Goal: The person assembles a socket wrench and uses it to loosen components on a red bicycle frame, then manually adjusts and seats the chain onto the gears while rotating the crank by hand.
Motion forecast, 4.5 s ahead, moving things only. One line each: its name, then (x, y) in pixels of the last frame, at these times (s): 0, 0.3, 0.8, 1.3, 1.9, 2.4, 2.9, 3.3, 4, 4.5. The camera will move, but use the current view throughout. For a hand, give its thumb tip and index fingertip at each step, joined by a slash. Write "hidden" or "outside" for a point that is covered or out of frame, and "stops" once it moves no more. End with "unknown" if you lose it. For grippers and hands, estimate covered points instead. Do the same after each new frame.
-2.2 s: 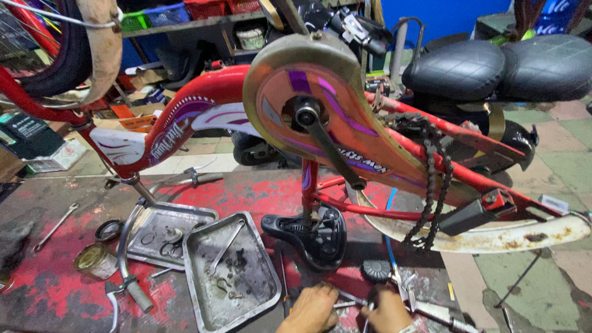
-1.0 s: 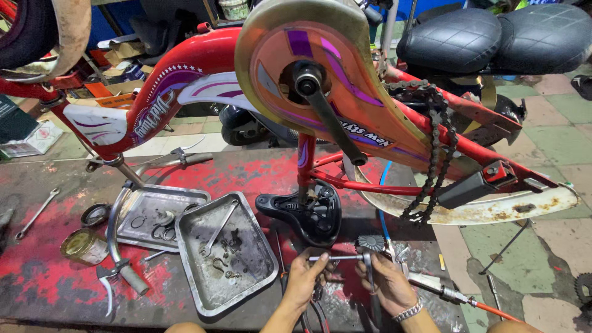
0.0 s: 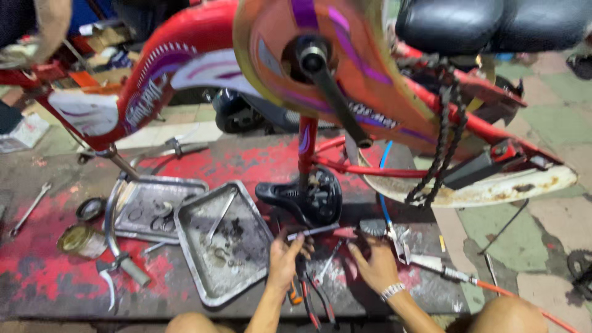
steel extension bar with socket: (313, 231) (356, 247) (380, 181) (376, 176) (386, 173) (379, 185) (375, 179) (376, 179) (381, 182) (380, 184)
left hand: (302, 234)/(305, 231) (345, 246)/(348, 243) (358, 190)/(346, 166) (361, 196)/(346, 170) (364, 194)/(347, 172) (362, 205)/(347, 180) (358, 198)/(335, 172) (358, 196)/(338, 176) (359, 198)/(341, 176) (356, 197)/(336, 179)
right hand: (351, 247)/(356, 234) (369, 248)/(366, 243) (397, 191)/(394, 185) (396, 177)/(391, 178) (392, 177)/(388, 174) (386, 175)/(383, 171) (380, 179)/(377, 173) (379, 181)/(374, 175) (372, 184)/(368, 179) (370, 185)/(366, 179)

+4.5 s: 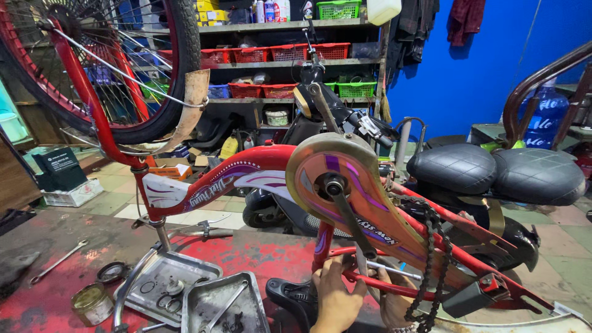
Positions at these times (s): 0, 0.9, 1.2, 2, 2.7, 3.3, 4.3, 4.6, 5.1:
steel extension bar with socket: (392, 270) (392, 268) (394, 267) (392, 261) (390, 257) (380, 255) stops
left hand: (362, 283)/(344, 259) (349, 265)/(346, 257) (351, 265)/(348, 257) (353, 265)/(350, 261) (366, 269)/(349, 256) (353, 261)/(349, 257) (349, 264)/(344, 255) stops
right hand: (382, 268)/(379, 261) (385, 268)/(380, 259) (384, 265)/(378, 261) (387, 262)/(385, 258) (383, 257)/(383, 255) (384, 259)/(381, 249) (384, 263)/(379, 251) (383, 260)/(383, 253) (382, 260)/(383, 257)

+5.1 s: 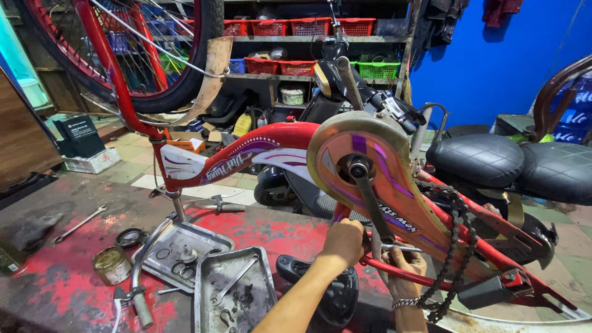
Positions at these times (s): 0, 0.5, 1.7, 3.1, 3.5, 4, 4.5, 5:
ratchet wrench with red and black grip: hidden outside outside (344, 330) outside outside outside outside
steel extension bar with socket: (395, 247) (401, 233) (401, 230) outside outside (240, 322) outside (158, 291)
left hand: (360, 247)/(356, 235) (360, 237)/(365, 235) (356, 239)/(358, 225) outside outside (248, 319)/(244, 330) outside (156, 299)/(152, 295)
right hand: (395, 248)/(396, 246) (398, 236)/(397, 226) (420, 235)/(419, 231) (337, 330)/(356, 311) outside outside outside outside

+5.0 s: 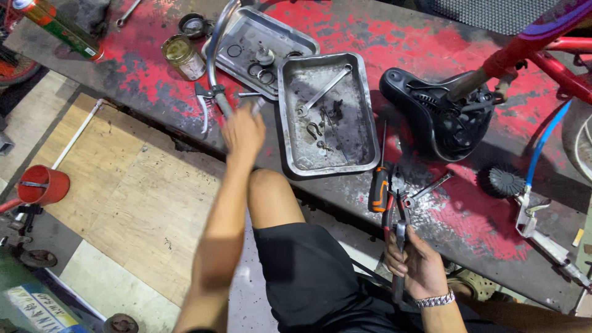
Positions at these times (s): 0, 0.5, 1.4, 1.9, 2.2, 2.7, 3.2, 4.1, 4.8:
ratchet wrench with red and black grip: (400, 259) (415, 254) outside outside outside outside outside outside outside
steel extension bar with socket: (257, 106) (296, 138) (440, 258) (475, 280) (470, 282) (474, 262) outside outside outside
plain steel extension bar: (248, 94) (258, 110) (474, 284) (522, 299) (509, 298) (514, 277) outside outside outside
left hand: (257, 114)/(251, 109) (264, 121)/(252, 123) (482, 288)/(478, 282) (485, 307)/(492, 287) (483, 310)/(490, 292) (495, 289)/(488, 267) outside outside outside
right hand: (413, 227)/(394, 241) (431, 220)/(412, 237) (538, 304)/(485, 305) (565, 310)/(553, 314) (543, 300)/(529, 306) (533, 278)/(527, 277) outside outside outside

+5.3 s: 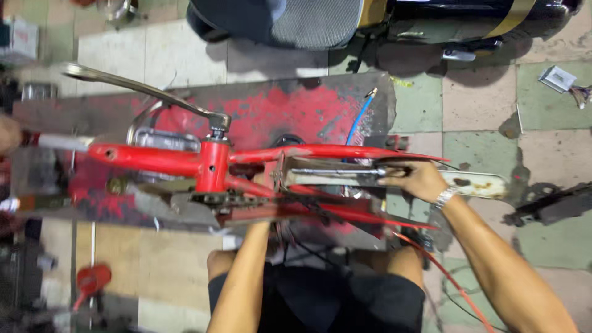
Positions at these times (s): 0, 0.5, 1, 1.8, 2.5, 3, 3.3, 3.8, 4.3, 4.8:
ratchet wrench with red and black grip: (392, 173) (390, 222) (403, 238) (397, 236) (391, 248) (393, 243) (397, 232) (395, 235) (401, 237) (401, 237)
steel extension bar with socket: (310, 171) (325, 204) (331, 215) (340, 231) (332, 234) (332, 230) (345, 224) (356, 231) (360, 231) (363, 230)
plain steel extension bar: (356, 171) (360, 213) (379, 231) (372, 231) (367, 239) (367, 234) (372, 227) (376, 232) (382, 232) (383, 233)
left hand: (282, 187)/(277, 188) (289, 212)/(285, 214) (319, 263)/(315, 263) (306, 249)/(303, 248) (293, 249)/(289, 247) (292, 250)/(288, 247) (281, 268)/(278, 268) (312, 276)/(311, 274) (293, 276)/(290, 271) (319, 257)/(318, 248)
right hand: (385, 183)/(383, 166) (378, 224)/(375, 203) (395, 237)/(398, 245) (391, 238)/(392, 233) (396, 257)/(392, 243) (399, 246)/(391, 244) (395, 240)/(390, 224) (392, 242)/(389, 232) (398, 246)/(397, 234) (398, 245)/(397, 228)

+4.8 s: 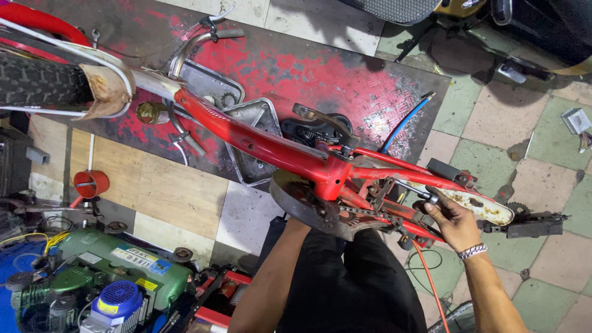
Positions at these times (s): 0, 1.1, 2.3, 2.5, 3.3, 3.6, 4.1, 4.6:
ratchet wrench with red and black grip: (432, 200) (432, 201) (421, 200) (419, 190) (418, 196) (420, 206) (417, 196) (414, 201)
steel extension bar with socket: (399, 182) (399, 184) (368, 173) (365, 168) (364, 174) stops
plain steel extension bar: (416, 191) (416, 192) (399, 189) (397, 179) (396, 187) (398, 194) (394, 186) (393, 193)
left hand: (354, 197)/(354, 187) (357, 197)/(354, 176) (357, 204)/(352, 169) (347, 199)/(335, 160) (346, 189)/(343, 166) (349, 195)/(337, 164) (338, 188)/(328, 161) (341, 187)/(333, 161)
right hand: (427, 206)/(431, 190) (426, 210)/(432, 191) (416, 208)/(417, 189) (416, 193)/(418, 193) (413, 202)/(417, 183) (417, 210)/(417, 192) (413, 201)/(410, 197) (415, 211)/(411, 197)

